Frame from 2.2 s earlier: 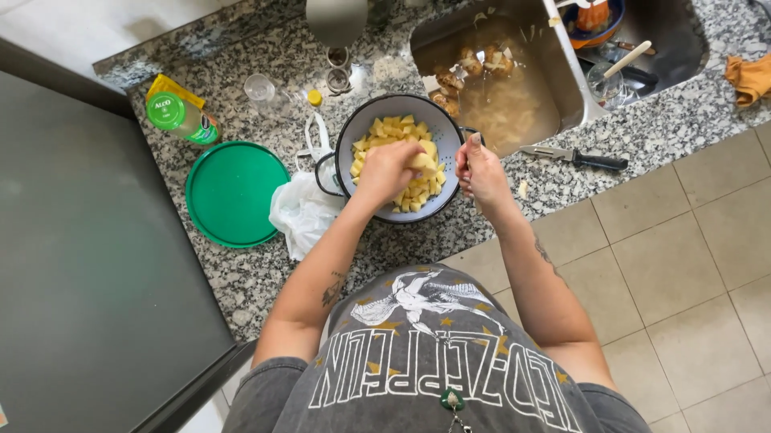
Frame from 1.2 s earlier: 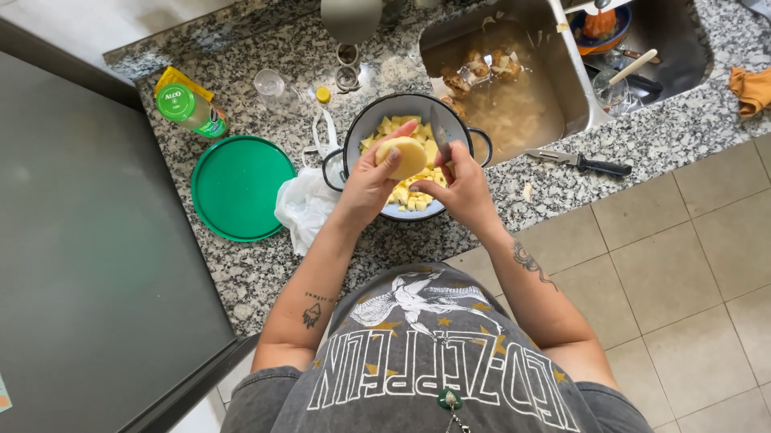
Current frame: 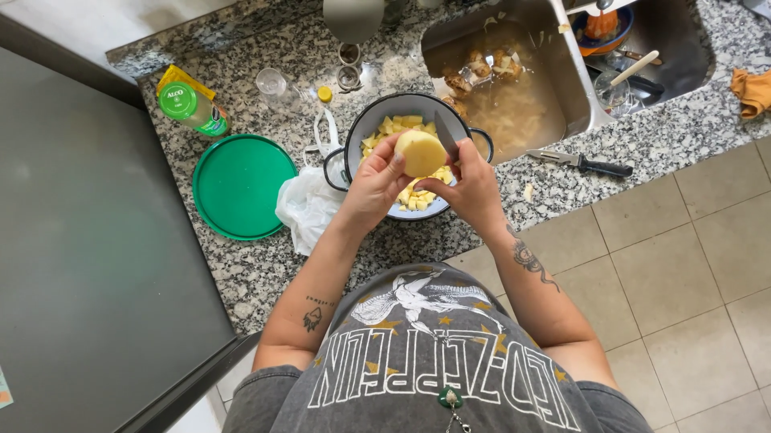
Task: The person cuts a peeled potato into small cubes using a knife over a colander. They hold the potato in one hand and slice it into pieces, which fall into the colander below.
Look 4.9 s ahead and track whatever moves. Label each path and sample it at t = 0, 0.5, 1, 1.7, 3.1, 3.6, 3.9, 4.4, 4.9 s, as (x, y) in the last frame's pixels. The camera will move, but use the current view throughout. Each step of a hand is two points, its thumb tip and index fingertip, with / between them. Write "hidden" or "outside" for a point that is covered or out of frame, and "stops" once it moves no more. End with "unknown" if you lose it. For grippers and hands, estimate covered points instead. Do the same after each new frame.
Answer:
small kitchen knife: (447, 140) (442, 139) (429, 125) hidden (446, 145) (421, 127) (414, 130) (422, 143) hidden
peeled potato piece: (420, 153) (428, 158) (428, 151) (401, 150) (406, 147) (422, 151) (420, 154) (410, 155) (412, 152)
left hand: (401, 154)/(409, 130) (405, 161)/(413, 137) (410, 161)/(411, 142) (340, 119)/(409, 107) (411, 138)/(399, 126) (417, 138)/(416, 129) (411, 141)/(414, 132) (407, 146)/(403, 130) (408, 145)/(409, 135)
right hand: (417, 182)/(448, 164) (415, 185)/(443, 168) (410, 178)/(445, 160) (394, 180)/(421, 181) (453, 134)/(436, 172) (428, 147)/(427, 160) (417, 157)/(426, 170) (435, 152)/(432, 186) (413, 159)/(420, 176)

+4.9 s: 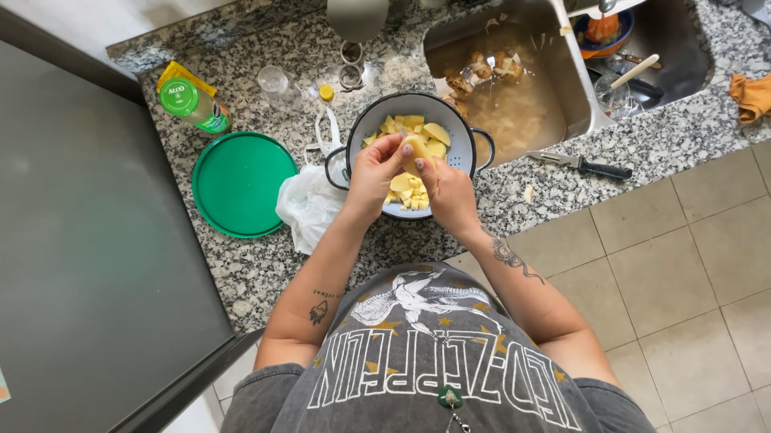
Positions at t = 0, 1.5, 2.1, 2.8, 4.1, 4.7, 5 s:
small kitchen knife: hidden (419, 159) (433, 131) (438, 135) (423, 137) (420, 133) (407, 154)
left hand: (411, 145)/(411, 135) (405, 143)/(412, 133) (403, 147)/(400, 141) (406, 153)/(402, 143) (413, 151)/(409, 147) (357, 119)/(379, 127) (383, 121)/(384, 124)
right hand: (415, 159)/(422, 176) (426, 143)/(427, 188) (424, 154)/(430, 162) (449, 136)/(434, 168) (437, 144)/(425, 179) (429, 147)/(420, 173) (404, 160)/(403, 151)

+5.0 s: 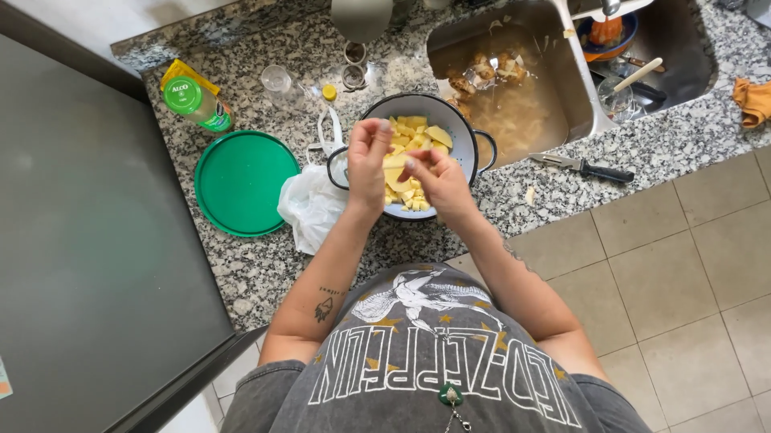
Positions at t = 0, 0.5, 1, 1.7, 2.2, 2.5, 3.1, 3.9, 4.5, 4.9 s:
small kitchen knife: (410, 154) (425, 132) (418, 132) (404, 140) (465, 151) (467, 128) (416, 134) (456, 157) (441, 135) (424, 136)
potato strip: (394, 160) (420, 152) (422, 154) (401, 154) hidden hidden hidden hidden hidden hidden
potato wedge: (440, 136) (440, 136) (440, 136) (440, 136) (446, 139) (428, 130) (417, 154) hidden hidden hidden
left hand: (385, 121)/(386, 124) (417, 162)/(410, 145) (419, 163)/(414, 147) (410, 169)/(404, 143) (430, 145)/(438, 135) (418, 138)/(420, 136) (413, 160)/(413, 158) (402, 148)/(403, 138) (410, 158)/(411, 153) (409, 162)/(408, 157)
right hand: (406, 160)/(405, 151) (424, 146)/(422, 175) (425, 146)/(425, 179) (411, 149)/(411, 183) (500, 134)/(455, 170) (460, 143)/(458, 158) (425, 146)/(422, 184) (488, 131)/(447, 174) (447, 151)/(440, 171) (431, 148)/(424, 182)

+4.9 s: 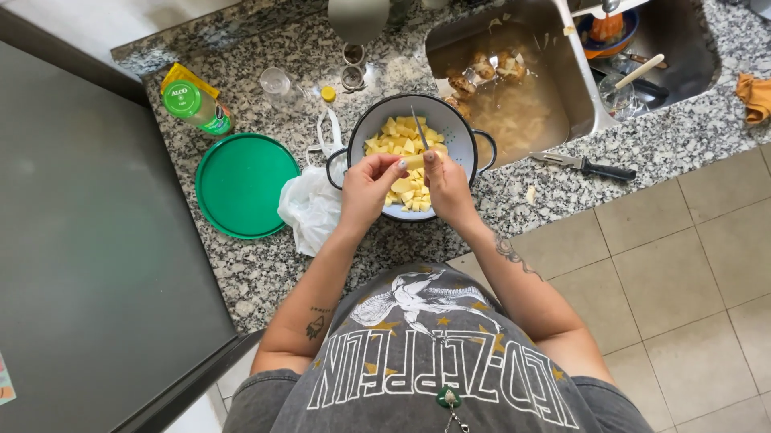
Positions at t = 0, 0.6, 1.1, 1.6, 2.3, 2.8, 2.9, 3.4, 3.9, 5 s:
small kitchen knife: (422, 136) (422, 138) (410, 139) (459, 162) (429, 135) (464, 135) (472, 134) (471, 130) (444, 129) (422, 141)
peeled potato slice: hidden hidden hidden hidden hidden hidden hidden (437, 157) (435, 149) (412, 152)
left hand: (407, 163)/(406, 157) (410, 158)/(408, 155) (414, 161)/(413, 157) (412, 155)/(417, 138) (433, 157)/(429, 142) (432, 166)/(436, 140) (432, 165)/(434, 141) (439, 174)/(441, 147) (432, 145)/(430, 132) (408, 144)/(403, 125)
right hand: (429, 148)/(423, 182) (432, 150)/(422, 186) (417, 156)/(409, 175) (482, 129)/(457, 178) (426, 153)/(429, 167) (478, 136)/(463, 167) (487, 138)/(469, 167) (473, 142)/(463, 169) (432, 163)/(441, 177) (437, 152)/(430, 183)

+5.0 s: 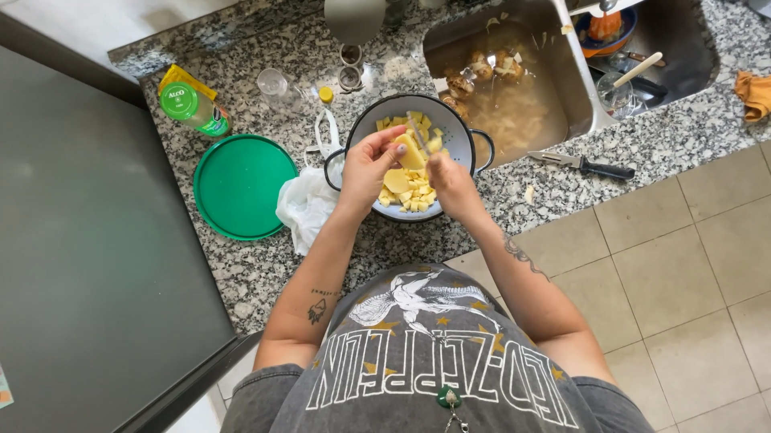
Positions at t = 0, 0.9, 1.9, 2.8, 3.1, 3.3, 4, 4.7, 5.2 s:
small kitchen knife: (420, 141) (417, 158) (411, 140) (417, 135) (418, 137) (425, 134) (477, 167) (432, 134) (418, 139)
potato strip: hidden hidden hidden hidden hidden hidden hidden (426, 159) (410, 164)
left hand: (406, 144)/(401, 125) (409, 155)/(410, 134) (410, 163)/(407, 156) (418, 163)/(407, 136) (419, 166)/(411, 152) (416, 165)/(409, 151) (412, 152)/(424, 147) (425, 166)/(426, 154) (403, 168)/(406, 158)
right hand: (435, 152)/(429, 183) (428, 143)/(438, 187) (422, 154)/(423, 182) (419, 150)/(418, 179) (430, 150)/(430, 184) (433, 150)/(430, 181) (504, 133)/(464, 171) (431, 159)/(438, 169) (423, 159)/(423, 180)

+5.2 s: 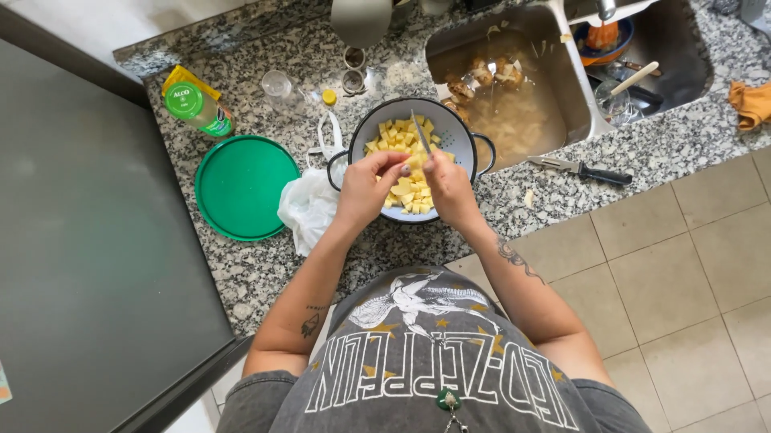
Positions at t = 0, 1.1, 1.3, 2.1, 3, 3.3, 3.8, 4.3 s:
small kitchen knife: (423, 138) (463, 170) (479, 170) (485, 128) (418, 131) (408, 137) (412, 133) (403, 135)
peeled potato slice: hidden hidden hidden (398, 140) (420, 154) (421, 156) (420, 151) (419, 147)
left hand: (407, 166)/(410, 157) (420, 135)/(420, 127) (419, 149)/(423, 126) (402, 135)/(395, 118) (420, 144)/(418, 137) (418, 144)/(421, 137) (420, 146)/(416, 130) (414, 138)/(415, 130)
right hand: (428, 158)/(427, 179) (483, 137)/(451, 181) (499, 139)/(465, 177) (467, 146)/(475, 156) (425, 157)/(442, 171) (420, 162)/(437, 175) (419, 156)/(435, 174) (413, 155)/(431, 174)

